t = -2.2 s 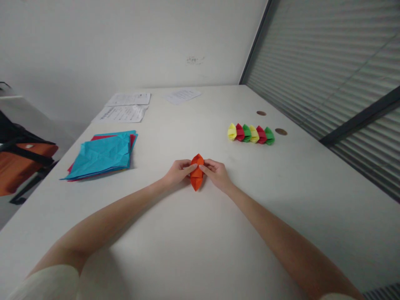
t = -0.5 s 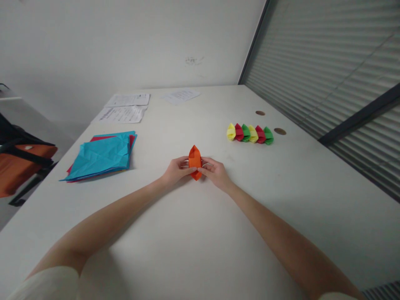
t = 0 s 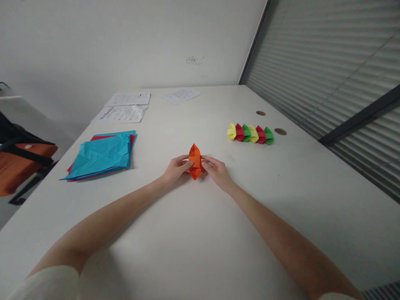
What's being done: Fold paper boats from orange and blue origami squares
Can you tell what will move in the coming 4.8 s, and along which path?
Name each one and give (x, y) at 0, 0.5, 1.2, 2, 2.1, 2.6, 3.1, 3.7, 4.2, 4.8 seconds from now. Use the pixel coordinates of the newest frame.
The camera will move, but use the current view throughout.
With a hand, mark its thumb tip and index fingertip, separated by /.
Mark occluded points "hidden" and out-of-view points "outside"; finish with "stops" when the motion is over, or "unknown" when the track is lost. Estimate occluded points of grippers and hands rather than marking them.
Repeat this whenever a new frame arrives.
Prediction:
orange paper boat: (195, 162) (194, 163) (192, 154) (231, 143) (232, 142) (234, 145) stops
blue origami square: (100, 157) (100, 157) (100, 157) (100, 157) (100, 157) (100, 157) (100, 157) (101, 152) (99, 148) (101, 148)
left hand: (196, 162)/(196, 157) (197, 164)/(193, 154) (190, 155)/(186, 148) (189, 157)/(187, 150) (189, 157)/(187, 150) (195, 164)/(195, 164) (130, 161)/(130, 152) (115, 167)/(115, 168) (92, 151)/(89, 152) (95, 159)/(95, 157)
right hand: (201, 163)/(198, 157) (197, 170)/(198, 156) (202, 166)/(199, 167) (233, 154)/(231, 156) (229, 156)/(229, 155) (200, 169)/(200, 171) (199, 170)/(196, 172) stops

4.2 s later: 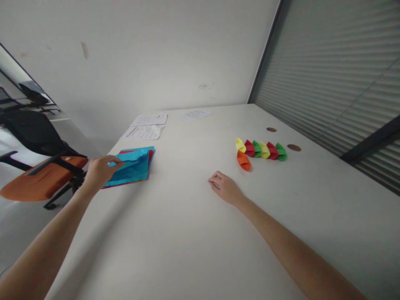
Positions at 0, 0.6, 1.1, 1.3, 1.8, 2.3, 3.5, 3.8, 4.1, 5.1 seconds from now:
blue origami square: (128, 161) (130, 161) (130, 161) (130, 161) (120, 122) (207, 180) (208, 187) (208, 187) (211, 190) (212, 192)
left hand: (124, 163)/(121, 164) (125, 170)/(125, 169) (129, 173)/(127, 170) (128, 174)/(126, 171) (107, 128)/(106, 125) (205, 208)/(209, 208) (205, 206)/(207, 186) stops
right hand: (211, 183)/(208, 184) (211, 183)/(208, 184) (211, 183)/(208, 183) (211, 183)/(208, 183) (212, 183)/(208, 183) (244, 166)/(237, 156) (195, 180)/(196, 168) (195, 182)/(196, 172) (209, 188)/(209, 175) (214, 190)/(212, 180)

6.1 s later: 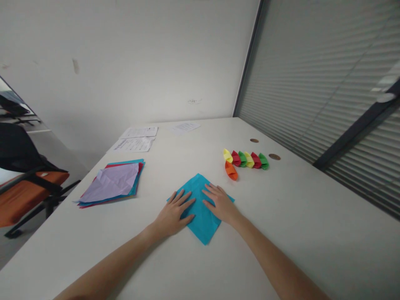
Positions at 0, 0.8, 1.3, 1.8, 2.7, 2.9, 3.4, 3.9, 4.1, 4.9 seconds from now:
blue origami square: (201, 204) (200, 203) (201, 203) (200, 204) (201, 202) (201, 201) (200, 202) (199, 199) (198, 199) (196, 193)
right hand: (203, 200)/(201, 190) (203, 199)/(201, 190) (189, 200)/(189, 187) (196, 186)/(199, 175) (198, 182)/(202, 170) (180, 195)/(180, 180) (198, 192)/(200, 180) (194, 207)/(191, 191) (208, 198)/(206, 184) (214, 198)/(212, 187)

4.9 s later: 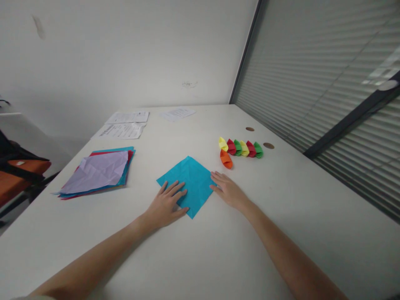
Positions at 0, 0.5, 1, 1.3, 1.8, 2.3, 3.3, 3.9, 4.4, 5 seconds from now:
blue origami square: (190, 182) (189, 183) (189, 180) (192, 174) (194, 182) (195, 182) (195, 179) (192, 169) (191, 167) (172, 174)
left hand: (187, 209)/(188, 192) (187, 209)/(188, 193) (177, 198)/(187, 190) (174, 191)/(182, 186) (174, 190)/(176, 178) (169, 183)/(165, 174) (168, 182)/(167, 178) (167, 180)/(165, 182) (164, 176)/(158, 169) (175, 186)/(175, 178)
right hand: (209, 187)/(207, 176) (199, 200)/(194, 188) (221, 184)/(209, 171) (219, 182)/(218, 164) (220, 184)/(209, 179) (222, 182)/(213, 176) (220, 179)/(217, 174) (219, 180)/(217, 179) (216, 178)/(214, 182) (198, 195)/(196, 199)

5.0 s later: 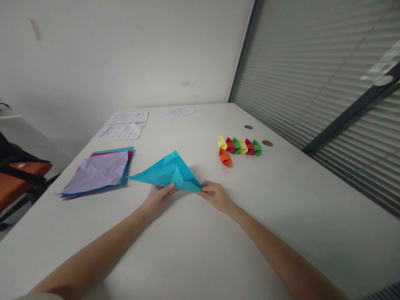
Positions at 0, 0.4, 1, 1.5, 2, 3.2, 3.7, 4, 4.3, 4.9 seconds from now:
blue origami square: (171, 172) (173, 174) (196, 159) (202, 164) (210, 164) (209, 161) (209, 162) (209, 162) stops
left hand: (174, 184)/(174, 176) (175, 180)/(173, 171) (181, 150)/(179, 146) (175, 151)/(174, 152) (175, 152)/(173, 157) (171, 150)/(174, 151) (169, 149)/(173, 150) (169, 148)/(173, 150) (170, 149)/(174, 151) (175, 153)/(174, 153)
right hand: (197, 192)/(195, 196) (199, 187)/(199, 175) (204, 155)/(206, 155) (211, 150)/(214, 156) (217, 148)/(219, 151) (222, 145)/(224, 150) (224, 144)/(228, 155) (223, 144)/(226, 152) (223, 144)/(228, 154) (222, 145)/(227, 155)

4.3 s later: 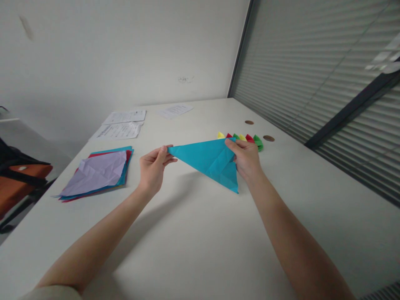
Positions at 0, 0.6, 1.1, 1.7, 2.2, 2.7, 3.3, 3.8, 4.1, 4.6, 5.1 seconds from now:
left hand: (168, 147)/(172, 148) (173, 150)/(173, 151) (175, 151)/(173, 154) (174, 152)/(170, 157) (176, 153)/(173, 155) (177, 154)/(172, 159) (177, 154)/(171, 160) (176, 154)/(172, 158) (177, 154)/(172, 159) (175, 152)/(170, 158) (175, 153)/(174, 145)

